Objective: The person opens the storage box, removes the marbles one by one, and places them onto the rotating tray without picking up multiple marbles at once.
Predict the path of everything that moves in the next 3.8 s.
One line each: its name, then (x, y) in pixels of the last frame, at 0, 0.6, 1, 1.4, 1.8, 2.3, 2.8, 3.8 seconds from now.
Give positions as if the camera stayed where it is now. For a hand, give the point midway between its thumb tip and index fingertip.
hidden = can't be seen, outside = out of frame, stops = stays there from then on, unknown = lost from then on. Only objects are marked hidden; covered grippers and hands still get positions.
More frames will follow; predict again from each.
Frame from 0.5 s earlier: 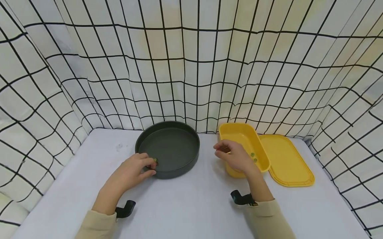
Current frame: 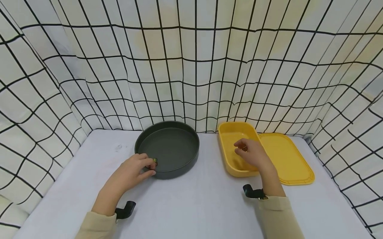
green glass marble: hidden hidden hidden hidden hidden (231, 146) (227, 146) (216, 150)
right hand: (226, 148) (225, 165) (226, 165) (226, 164) (224, 156) (223, 145) (219, 143) (209, 148)

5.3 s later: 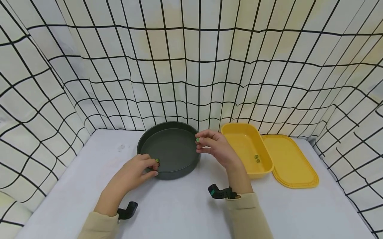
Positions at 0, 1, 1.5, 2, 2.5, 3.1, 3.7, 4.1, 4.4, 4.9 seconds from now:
green glass marble: (197, 141) (181, 149) (173, 157) (165, 166) (165, 166) hidden hidden hidden hidden hidden
right hand: (190, 139) (173, 148) (170, 152) (170, 155) (199, 147) (232, 158) (229, 162) stops

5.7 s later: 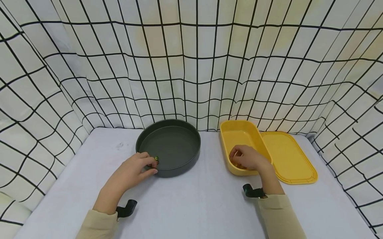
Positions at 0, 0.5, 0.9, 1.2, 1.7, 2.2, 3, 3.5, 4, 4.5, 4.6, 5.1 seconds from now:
yellow-green glass marble: hidden (235, 144) (231, 142) (227, 142) (225, 143) (223, 143) (211, 130) (202, 132) (189, 140) (181, 145) (180, 146) (174, 151)
right hand: (224, 158) (226, 144) (223, 141) (220, 141) (218, 140) (216, 142) (208, 127) (198, 131) (185, 138) (178, 143) (177, 144) (171, 149)

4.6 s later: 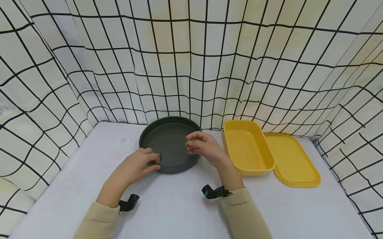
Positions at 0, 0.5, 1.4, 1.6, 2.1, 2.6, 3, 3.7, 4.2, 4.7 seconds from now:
yellow-green glass marble: (188, 142) (181, 147) (177, 156) (176, 157) (155, 148) (155, 148) (155, 148) (155, 148) hidden hidden
right hand: (181, 141) (175, 146) (171, 152) (172, 150) (175, 148) (223, 139) (233, 144) (230, 160) (230, 164) (230, 164)

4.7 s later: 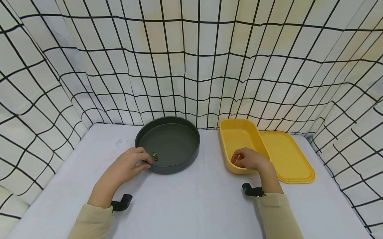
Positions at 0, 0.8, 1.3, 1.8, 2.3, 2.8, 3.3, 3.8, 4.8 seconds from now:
green glass marble: hidden hidden hidden hidden hidden (226, 146) (221, 146) (208, 139) (178, 149)
right hand: (226, 163) (227, 164) (226, 160) (225, 150) (223, 143) (218, 145) (214, 145) (201, 138) (172, 149)

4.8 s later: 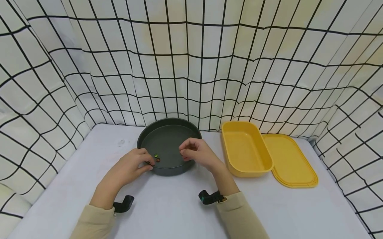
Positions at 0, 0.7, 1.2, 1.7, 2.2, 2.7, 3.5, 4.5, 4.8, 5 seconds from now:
green glass marble: (181, 151) (162, 151) (149, 152) (149, 152) (149, 152) (149, 152) (149, 152) hidden hidden hidden
right hand: (174, 150) (169, 151) (170, 149) (184, 148) (228, 142) (233, 146) (230, 157) (228, 166) (228, 165) (226, 161)

